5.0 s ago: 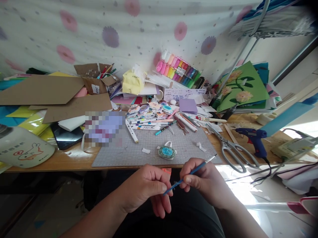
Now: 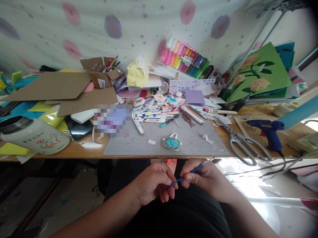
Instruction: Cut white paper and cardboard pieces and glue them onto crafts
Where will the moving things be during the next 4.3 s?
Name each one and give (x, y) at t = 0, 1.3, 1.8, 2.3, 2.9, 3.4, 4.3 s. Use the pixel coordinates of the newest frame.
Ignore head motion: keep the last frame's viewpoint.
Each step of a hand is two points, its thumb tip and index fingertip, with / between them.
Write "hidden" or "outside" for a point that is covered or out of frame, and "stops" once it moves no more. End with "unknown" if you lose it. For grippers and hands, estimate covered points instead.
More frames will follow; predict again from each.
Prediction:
thin blue paintbrush: (191, 173) (200, 187) (204, 162) (231, 148) (218, 157) (199, 157) (185, 137)
blue-green turtle-shaped craft: (172, 143) (172, 143) (172, 143) (172, 143) (172, 143) (172, 143) (175, 153)
small white paper strip: (152, 142) (152, 142) (152, 142) (152, 142) (154, 144) (158, 150) hidden
left hand: (170, 184)/(175, 185) (170, 202)/(178, 199) (170, 185)/(174, 188) (158, 181)/(166, 186) (150, 142)/(151, 146) (157, 151)/(157, 150) (162, 147)/(163, 136)
right hand: (186, 176)/(186, 182) (197, 198)/(194, 200) (203, 163)/(202, 163) (221, 147)/(226, 149) (200, 150)/(199, 146) (185, 149)/(184, 145) (184, 160)/(171, 148)

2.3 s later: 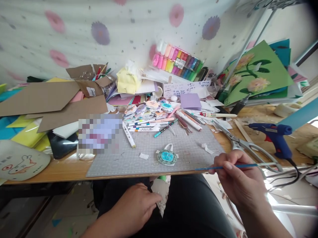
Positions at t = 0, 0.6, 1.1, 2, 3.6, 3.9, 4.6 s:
thin blue paintbrush: (236, 166) (221, 178) (197, 180) (181, 150) stops
blue-green turtle-shaped craft: (167, 157) (167, 157) (167, 157) (169, 175) (159, 189) (151, 183) (147, 194)
blue hot glue gun: (273, 136) (273, 136) (273, 136) (273, 136) (273, 130) (287, 169) (223, 213)
small white paper strip: (144, 156) (146, 159) (151, 168) hidden (147, 162) stops
left hand: (152, 205)/(162, 211) (142, 158)/(143, 162) (149, 170)/(150, 168) (152, 170)/(155, 152) (158, 214)/(162, 168) (149, 208)/(153, 161) (140, 229)/(152, 169)
right hand: (223, 165)/(230, 166) (199, 168)/(198, 162) (181, 168)/(179, 164) (180, 184)/(163, 171) (276, 134)/(279, 141) (244, 165)/(248, 147) (210, 219)/(213, 223)

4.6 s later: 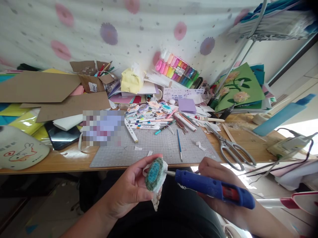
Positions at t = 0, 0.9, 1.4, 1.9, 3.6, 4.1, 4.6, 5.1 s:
blue-green turtle-shaped craft: (156, 175) (155, 171) (156, 171) (156, 170) (106, 145) (112, 154) (135, 159) (142, 162)
blue hot glue gun: (214, 188) (208, 199) (211, 207) (210, 204) (249, 134) (253, 138) stops
small white paper strip: (150, 153) (150, 153) (150, 153) (150, 153) (150, 153) (148, 160) (144, 170) (151, 172)
left hand: (153, 197)/(158, 156) (153, 190)/(159, 156) (154, 192)/(159, 157) (155, 193)/(159, 157) (108, 150)/(105, 134) (109, 164)/(116, 143) (134, 173)/(136, 145) (143, 178)/(142, 147)
right hand: (204, 194)/(206, 195) (200, 184)/(200, 187) (199, 205)/(204, 203) (199, 207)/(199, 199) (227, 142)/(227, 140) (152, 166)/(146, 169) (145, 169)/(154, 165) (153, 170)/(159, 170)

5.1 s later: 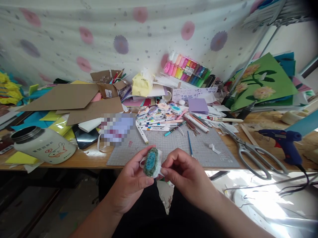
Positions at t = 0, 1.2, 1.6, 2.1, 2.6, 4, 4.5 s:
thin blue paintbrush: (190, 143) (192, 157) (192, 162) (192, 162) (195, 167) (209, 185) (215, 186)
small white paper strip: (161, 173) (159, 165) (160, 165) (161, 166) (160, 164) (165, 172) (168, 170)
left hand: (153, 178)/(152, 148) (150, 171)/(150, 146) (151, 171)/(153, 147) (154, 172)/(154, 147) (152, 171)/(152, 147) (160, 178)/(154, 149) (162, 181)/(156, 149)
right hand: (163, 171)/(168, 172) (194, 149)/(195, 154) (192, 157)/(193, 158) (192, 155)/(194, 158) (198, 165)/(195, 167) (196, 187)/(192, 185) (201, 185)/(198, 184)

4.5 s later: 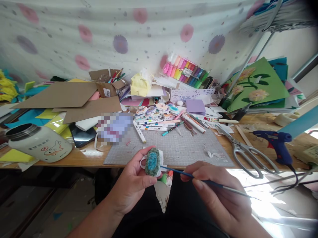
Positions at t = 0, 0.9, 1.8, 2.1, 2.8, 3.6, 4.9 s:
thin blue paintbrush: (208, 182) (193, 192) (160, 143) (167, 153) (173, 156) (196, 166) (196, 164)
blue-green turtle-shaped craft: (154, 162) (140, 154) (131, 165) (140, 168) (148, 169) (146, 170) (149, 171)
small white paper strip: (163, 168) hidden (138, 172) (147, 176) hidden hidden hidden
small white paper strip: hidden hidden (146, 151) (147, 161) (149, 161) (151, 160) (153, 164)
left hand: (158, 179)/(153, 148) (145, 162)/(137, 143) (123, 162)/(128, 153) (133, 165)/(139, 155) (147, 170)/(143, 159) (144, 172)/(139, 165) (148, 168)/(147, 164)
right hand: (195, 182)/(192, 181) (207, 199)/(199, 199) (148, 152)/(150, 153) (148, 166)/(152, 164) (155, 162)/(160, 161) (207, 165)/(182, 166) (183, 161)/(178, 170)

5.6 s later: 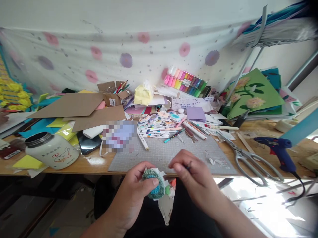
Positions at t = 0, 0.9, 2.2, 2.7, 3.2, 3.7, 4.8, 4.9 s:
thin blue paintbrush: (188, 166) (200, 176) hidden (198, 140) stops
blue-green turtle-shaped craft: (154, 184) (171, 178) (168, 152) (168, 152) (168, 152) (168, 152) (168, 152) (168, 149)
small white paper strip: (166, 183) (177, 184) (170, 159) stops
small white paper strip: (162, 174) hidden (175, 157) stops
black and teal marker pen: (173, 137) (173, 137) (173, 137) (181, 129) (191, 122) (184, 133) (197, 144) (197, 144)
left hand: (159, 176)/(156, 176) (157, 170)/(162, 168) (168, 136)/(168, 136) (164, 148)/(162, 146) (167, 139)/(168, 138) (175, 141)/(169, 147) (168, 155)/(174, 143) (165, 159)/(175, 147)
right hand: (176, 166)/(173, 174) (181, 171)/(185, 176) (188, 131)/(183, 133) (191, 127)/(190, 129) (201, 126)/(197, 123) (183, 131)/(183, 134) (181, 146)/(189, 151) (180, 146)/(188, 152)

